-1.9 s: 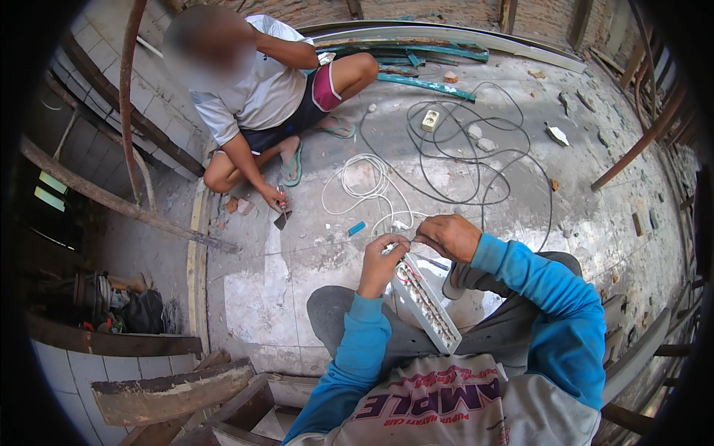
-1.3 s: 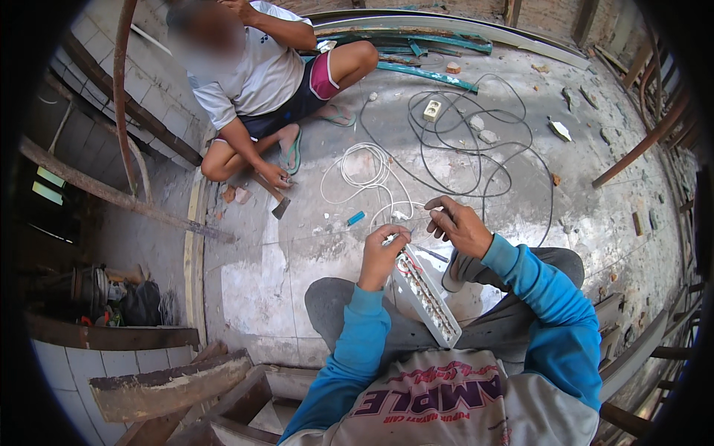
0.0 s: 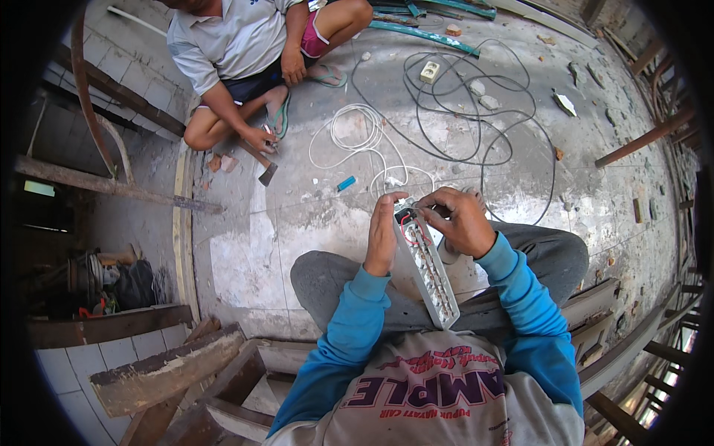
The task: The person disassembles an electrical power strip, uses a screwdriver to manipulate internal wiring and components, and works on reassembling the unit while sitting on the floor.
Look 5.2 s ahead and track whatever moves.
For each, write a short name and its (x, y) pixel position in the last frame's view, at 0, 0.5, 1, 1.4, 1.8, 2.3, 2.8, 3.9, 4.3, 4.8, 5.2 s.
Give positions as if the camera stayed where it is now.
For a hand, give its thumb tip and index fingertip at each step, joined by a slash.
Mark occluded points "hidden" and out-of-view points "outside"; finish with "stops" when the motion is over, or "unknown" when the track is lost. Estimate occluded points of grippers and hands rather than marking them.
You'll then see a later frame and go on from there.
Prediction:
left hand: (382, 198)/(403, 195) (381, 201)/(404, 195) (388, 201)/(403, 195) (400, 202)/(406, 195) stops

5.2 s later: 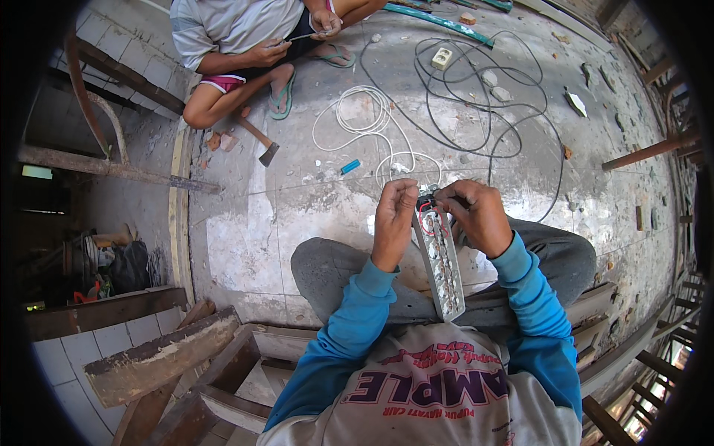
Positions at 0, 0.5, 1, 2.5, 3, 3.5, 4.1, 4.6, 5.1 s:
opened white power strip: (438, 256) (441, 255) (442, 256) (437, 259) (422, 270) (390, 285) stops
left hand: (411, 187)/(418, 186) (421, 200)/(416, 186) (424, 205)/(418, 184) (409, 208)/(409, 197) (379, 234)/(376, 225) (341, 277)/(336, 267) (337, 279)/(332, 270) (334, 275)/(330, 271) (335, 272)/(331, 268)
right hand: (445, 205)/(442, 197) (446, 203)/(443, 196) (444, 204)/(442, 197) (433, 200)/(433, 195) (399, 222)/(397, 217) (355, 258)/(350, 248) (352, 266)/(345, 254) stops

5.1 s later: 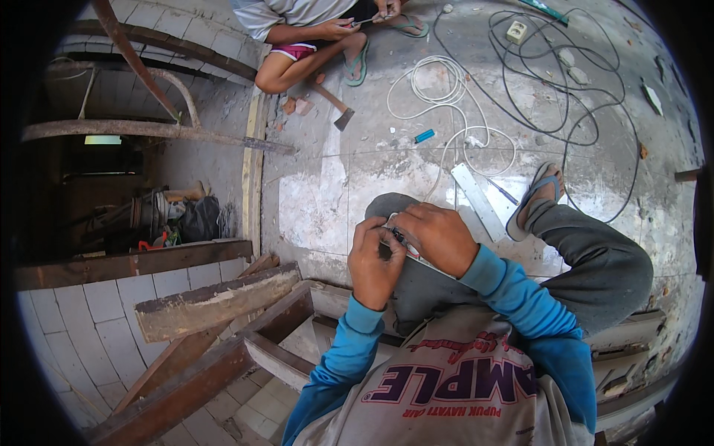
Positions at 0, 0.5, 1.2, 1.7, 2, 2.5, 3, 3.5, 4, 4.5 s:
left hand: (390, 238)/(386, 233) (391, 231)/(387, 223) (395, 234)/(389, 228) (394, 230)/(389, 224) (398, 224)/(392, 220) (400, 235)/(394, 230) (395, 225)/(389, 221) stops
right hand: (406, 237)/(399, 223) (403, 236)/(396, 227) (411, 227)/(398, 216) (412, 228)/(401, 220) (413, 227)/(401, 219) (411, 226)/(403, 218) (412, 226)/(403, 220) (411, 225)/(403, 218) stops

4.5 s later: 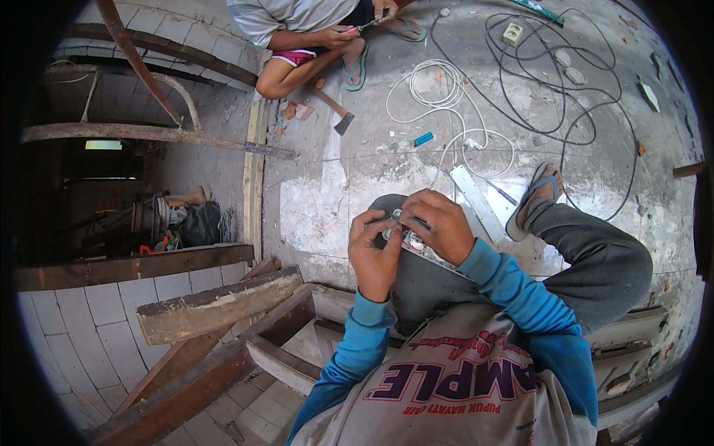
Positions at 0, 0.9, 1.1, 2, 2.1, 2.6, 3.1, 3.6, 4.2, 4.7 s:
left hand: (399, 229)/(394, 222) (396, 234)/(394, 226) (398, 236)/(397, 226) (399, 246)/(398, 225) (402, 246)/(399, 224) (397, 248)/(397, 229) (401, 249)/(400, 230) (401, 241)/(398, 230) (393, 223)/(396, 212) (396, 229)/(402, 216)

